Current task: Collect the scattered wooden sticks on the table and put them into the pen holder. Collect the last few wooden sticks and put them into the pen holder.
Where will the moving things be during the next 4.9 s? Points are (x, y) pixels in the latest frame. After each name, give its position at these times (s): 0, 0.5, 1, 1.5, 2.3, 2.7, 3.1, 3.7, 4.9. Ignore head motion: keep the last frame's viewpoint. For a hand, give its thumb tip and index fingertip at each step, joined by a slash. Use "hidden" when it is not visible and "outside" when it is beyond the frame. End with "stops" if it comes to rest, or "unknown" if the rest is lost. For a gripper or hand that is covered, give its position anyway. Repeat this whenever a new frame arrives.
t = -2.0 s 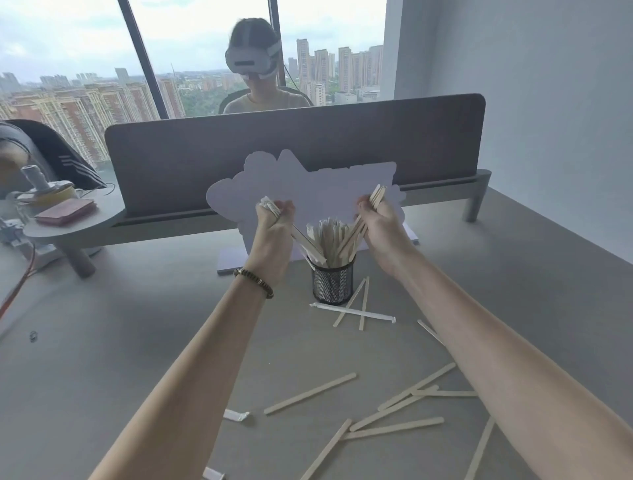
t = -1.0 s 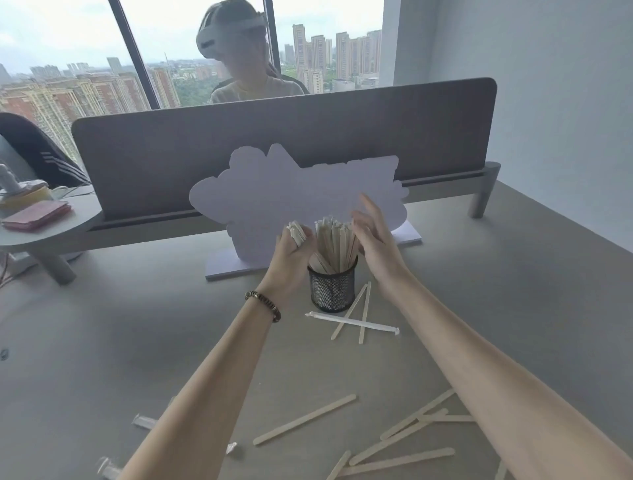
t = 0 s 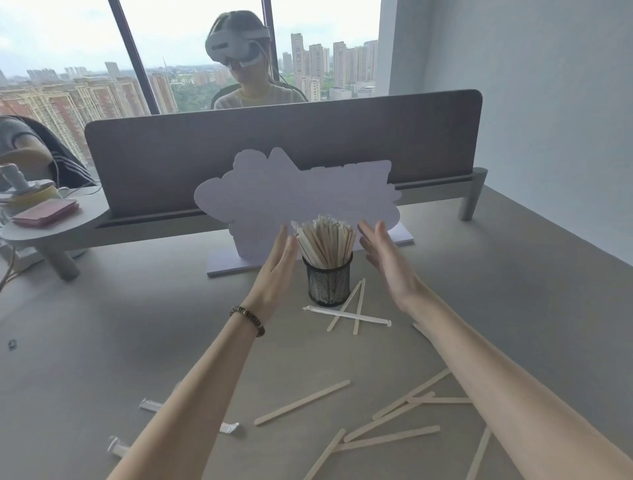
small bunch of paper-wrapped and wooden sticks: hidden hidden hidden (251, 413) (293, 417) (284, 401) (283, 401) (277, 400) (251, 341)
bunch of wooden sticks with one wrapped stick: (401, 409) (401, 409) (401, 409) (385, 413) (382, 389) (386, 391) (386, 391) (380, 384) (364, 362)
left hand: (298, 236)/(293, 222) (245, 334)/(273, 328) (155, 452)/(217, 397) (225, 420)/(254, 393) (270, 435)/(277, 410) (251, 396)/(269, 391) (260, 396)/(271, 396) (245, 397)/(257, 392) (263, 362)/(251, 369)
right hand: (377, 221)/(361, 220) (382, 298)/(368, 304) (460, 435)/(413, 374) (431, 436)/(405, 387) (371, 383)/(360, 349) (365, 315)/(351, 297) (365, 321)/(354, 301) (354, 390)/(364, 334) (382, 374)/(375, 361)

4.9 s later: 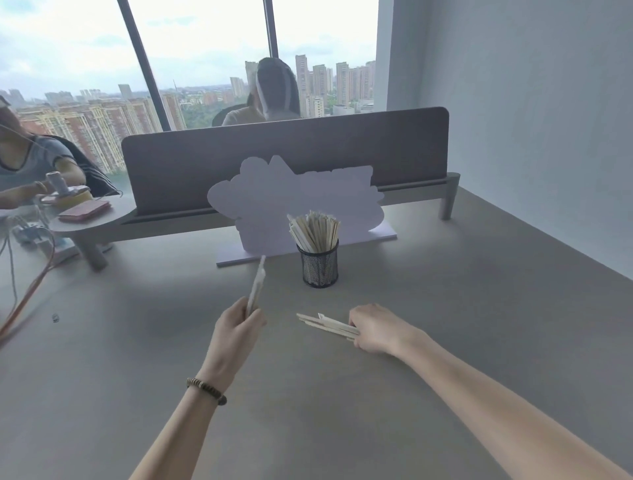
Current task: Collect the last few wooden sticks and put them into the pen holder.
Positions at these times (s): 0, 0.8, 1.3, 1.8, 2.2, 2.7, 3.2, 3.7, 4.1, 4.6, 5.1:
small bunch of paper-wrapped and wooden sticks: (253, 299) (261, 324) (263, 325) (266, 326) (266, 328) (272, 330) (275, 332) (269, 327) (278, 275) (290, 224) (298, 230)
bunch of wooden sticks with one wrapped stick: (348, 332) (346, 316) (367, 294) (363, 269) (358, 297) (354, 316) (356, 314) (361, 317) (358, 261) (343, 219) (335, 233)
left hand: (262, 315)/(253, 320) (269, 301)/(268, 322) (279, 304)/(271, 322) (282, 306)/(272, 325) (285, 308)/(268, 334) (284, 303)/(277, 331) (285, 319)/(278, 321) (266, 322)/(275, 328) (278, 273)/(278, 267) (289, 219)/(289, 218) (302, 228)/(289, 234)
right hand: (360, 335)/(356, 327) (355, 327)/(354, 325) (345, 281)/(362, 296) (346, 247)/(362, 274) (330, 268)/(348, 294) (328, 283)/(345, 317) (346, 294)/(344, 305) (352, 298)/(356, 308) (354, 247)/(358, 249) (343, 203)/(347, 208) (323, 227)/(334, 225)

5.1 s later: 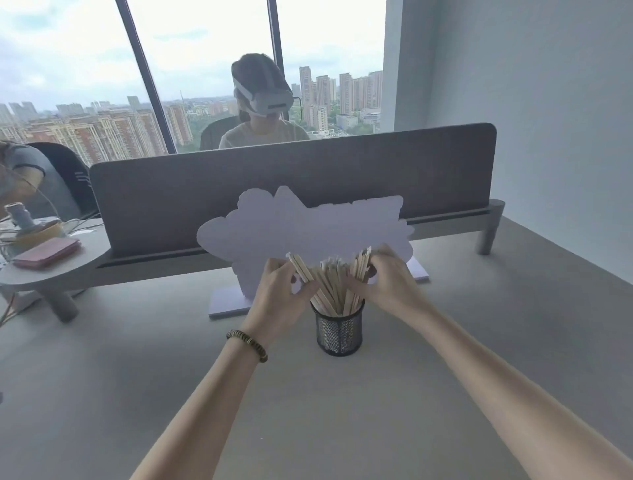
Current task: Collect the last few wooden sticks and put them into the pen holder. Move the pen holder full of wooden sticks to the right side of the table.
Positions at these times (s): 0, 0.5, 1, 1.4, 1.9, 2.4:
black mesh pen holder: (338, 331) (338, 331) (338, 331) (340, 330) (379, 322) (483, 295)
left hand: (317, 281)/(299, 287) (312, 268)/(312, 246) (324, 282)/(322, 259) (327, 336)/(316, 299) (362, 318)/(366, 299) (468, 299)/(466, 276)
right hand: (343, 279)/(357, 276) (361, 258)/(348, 245) (353, 278)/(343, 257) (363, 311)/(358, 270) (398, 312)/(386, 294) (506, 280)/(488, 271)

